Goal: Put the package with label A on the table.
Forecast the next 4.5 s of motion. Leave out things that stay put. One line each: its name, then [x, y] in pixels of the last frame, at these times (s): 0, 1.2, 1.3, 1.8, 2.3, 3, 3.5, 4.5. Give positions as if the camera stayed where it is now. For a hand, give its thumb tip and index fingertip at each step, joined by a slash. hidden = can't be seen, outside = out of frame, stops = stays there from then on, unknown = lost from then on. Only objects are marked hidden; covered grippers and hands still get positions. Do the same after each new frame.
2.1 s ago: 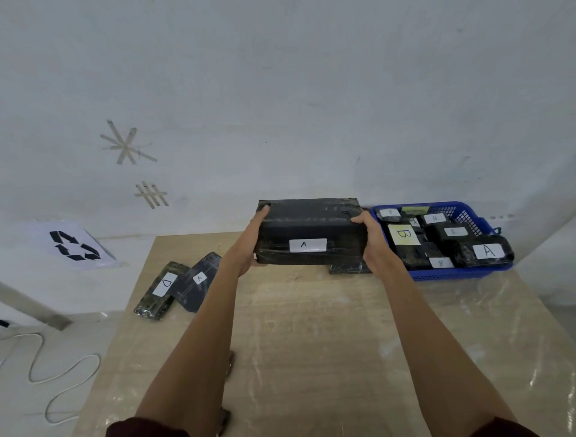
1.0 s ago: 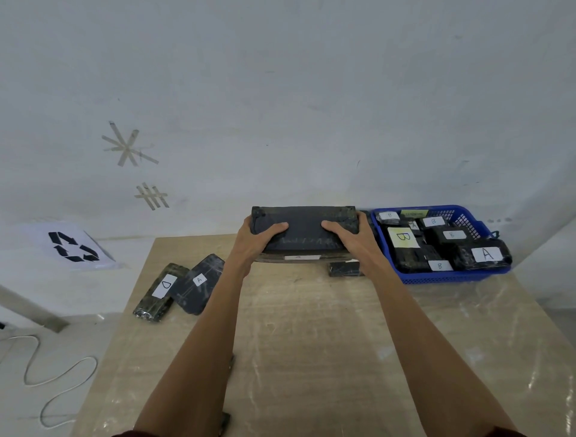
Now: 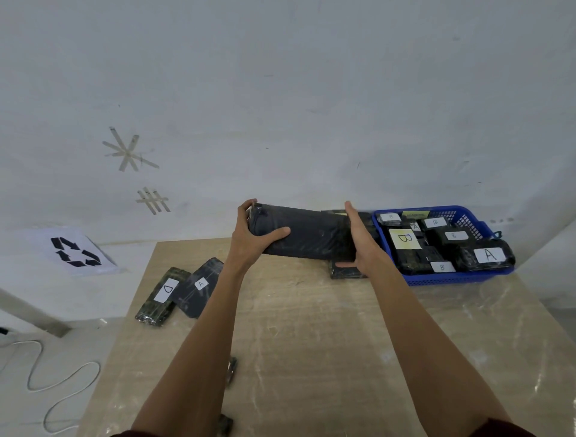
left hand: [288, 229]/[259, 201] [281, 222]/[256, 211] [281, 222]/[256, 212] [282, 222]/[256, 209] [290, 218]/[264, 186] [272, 213]/[258, 207] [276, 221]/[255, 212] [271, 224]/[257, 216]
right hand: [342, 203]/[342, 220] [317, 220]/[347, 202] [318, 219]/[347, 200] [318, 223]/[349, 206] [337, 200]/[348, 213] [330, 222]/[344, 201] [312, 212]/[336, 203] [313, 212]/[338, 199]

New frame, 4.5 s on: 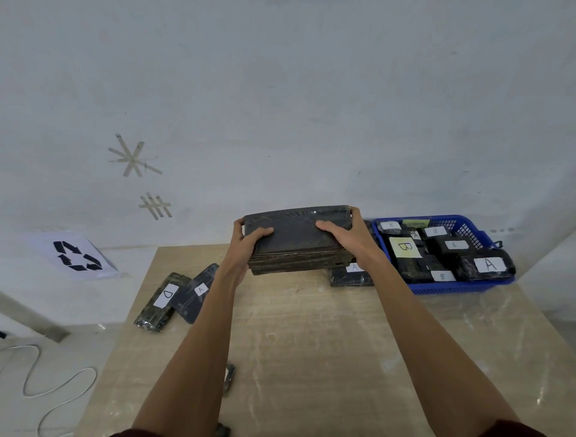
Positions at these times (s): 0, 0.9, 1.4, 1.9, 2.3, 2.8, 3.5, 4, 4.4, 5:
large black box package labeled A: [298, 240] [303, 230] [311, 229] [315, 229] [312, 229] [306, 230] [307, 230] [295, 228] [294, 229] [292, 237]
left hand: [272, 231]/[258, 223] [304, 207]/[284, 195] [300, 212]/[285, 196] [311, 215]/[291, 195] [307, 218]/[288, 199] [312, 214]/[268, 205] [271, 219]/[267, 214] [267, 209]/[256, 233] [253, 216]/[258, 230] [255, 217]/[253, 236]
right hand: [313, 219]/[339, 207] [310, 261]/[323, 208] [313, 265]/[337, 219] [317, 266]/[339, 221] [316, 265]/[337, 220] [319, 260]/[331, 211] [340, 219]/[346, 217] [307, 219]/[329, 188] [305, 208]/[322, 187] [303, 220]/[317, 197]

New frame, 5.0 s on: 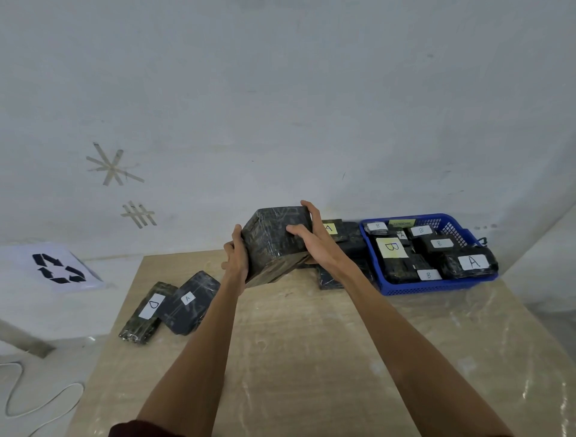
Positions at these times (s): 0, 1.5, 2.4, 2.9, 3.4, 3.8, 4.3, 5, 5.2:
large black box package labeled A: [276, 242] [227, 241] [246, 235] [253, 233] [252, 234] [244, 243] stops
flat black package labeled A: [189, 302] [189, 302] [189, 302] [189, 302] [189, 302] [191, 301] [201, 291] [269, 254] [291, 247]
left hand: [238, 223]/[238, 242] [212, 242]/[206, 238] [230, 250]/[223, 246] [237, 250]/[229, 248] [235, 253]/[227, 248] [173, 290]/[175, 285] [182, 283]/[187, 277] [262, 259]/[245, 238] [289, 247]/[261, 231]
right hand: [286, 226]/[300, 201] [271, 238]/[291, 225] [277, 252]/[286, 257] [283, 254]/[289, 261] [283, 255]/[282, 262] [213, 294]/[216, 297] [221, 285]/[228, 282] [279, 256]/[299, 240] [297, 248]/[314, 229]

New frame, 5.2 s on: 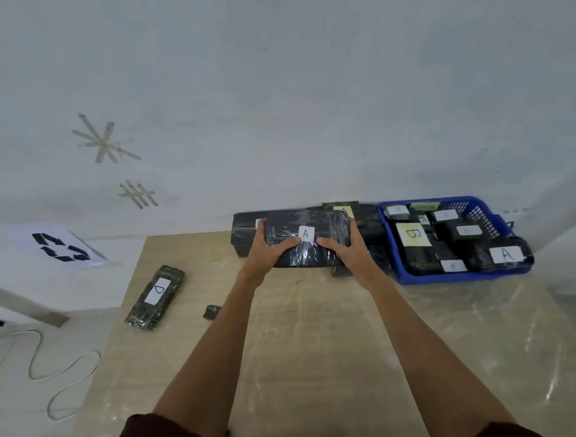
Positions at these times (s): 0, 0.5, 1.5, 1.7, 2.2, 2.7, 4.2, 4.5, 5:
flat black package labeled A: [307, 238] [336, 229] [308, 222] [308, 225] [307, 233] [307, 225] [308, 217] stops
left hand: [304, 239]/[273, 218] [326, 230]/[305, 209] [298, 218]/[280, 198] [298, 220]/[282, 197] [298, 227]/[282, 208] [301, 213]/[292, 209] [307, 213]/[295, 188] [311, 217]/[282, 181] [300, 215]/[281, 193]
right hand: [314, 241]/[332, 217] [346, 225]/[362, 203] [322, 214]/[335, 201] [325, 211]/[320, 219] [328, 214]/[327, 216] [314, 213]/[324, 209] [328, 201]/[334, 201] [336, 215]/[330, 218] [317, 211]/[335, 187]

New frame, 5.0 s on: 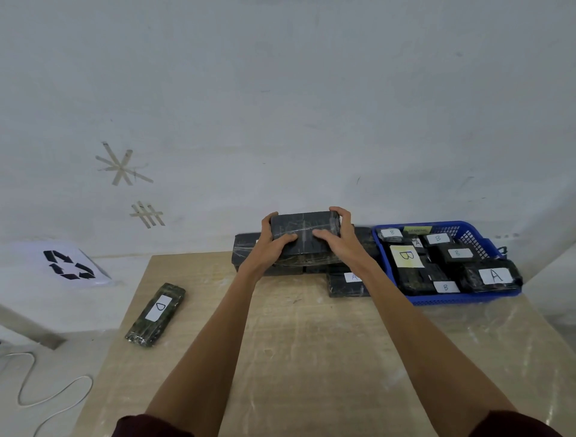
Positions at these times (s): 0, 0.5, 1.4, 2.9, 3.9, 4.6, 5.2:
flat black package labeled A: [305, 236] [304, 233] [309, 233] [304, 222] [305, 224] [306, 231] [301, 227]
left hand: [295, 233]/[279, 213] [293, 228]/[278, 210] [301, 230]/[291, 204] [302, 213]/[283, 211] [303, 210]/[283, 206] [301, 221]/[295, 209] [302, 215]/[287, 211]
right hand: [311, 230]/[328, 208] [309, 228]/[327, 205] [337, 213]/[319, 227] [312, 217]/[327, 207] [309, 223]/[325, 205] [310, 255]/[322, 228] [302, 250]/[313, 217]

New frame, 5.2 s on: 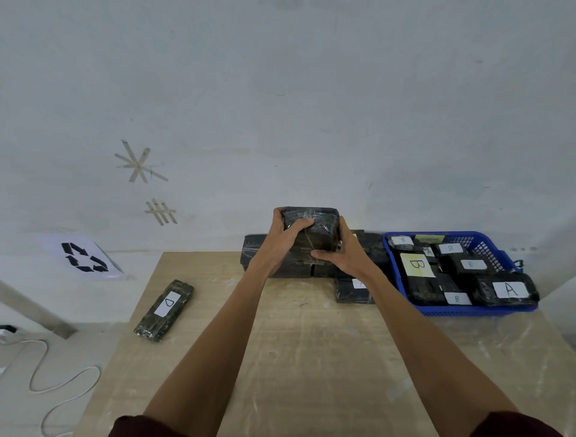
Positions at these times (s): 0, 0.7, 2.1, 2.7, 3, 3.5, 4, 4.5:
flat black package labeled A: [311, 231] [309, 231] [307, 231] [309, 232] [309, 232] [310, 233] [296, 246] [299, 286]
left hand: [313, 219]/[297, 214] [302, 217]/[295, 207] [277, 220]/[286, 226] [279, 219]/[296, 228] [279, 222]/[298, 229] [289, 222]/[287, 232] [289, 246]/[267, 240] [274, 293]/[266, 282]
right hand: [311, 253]/[323, 221] [310, 257]/[323, 231] [314, 222]/[328, 209] [320, 225]/[323, 211] [319, 225]/[322, 209] [327, 222]/[335, 200] [318, 248]/[338, 236] [326, 291]/[334, 274]

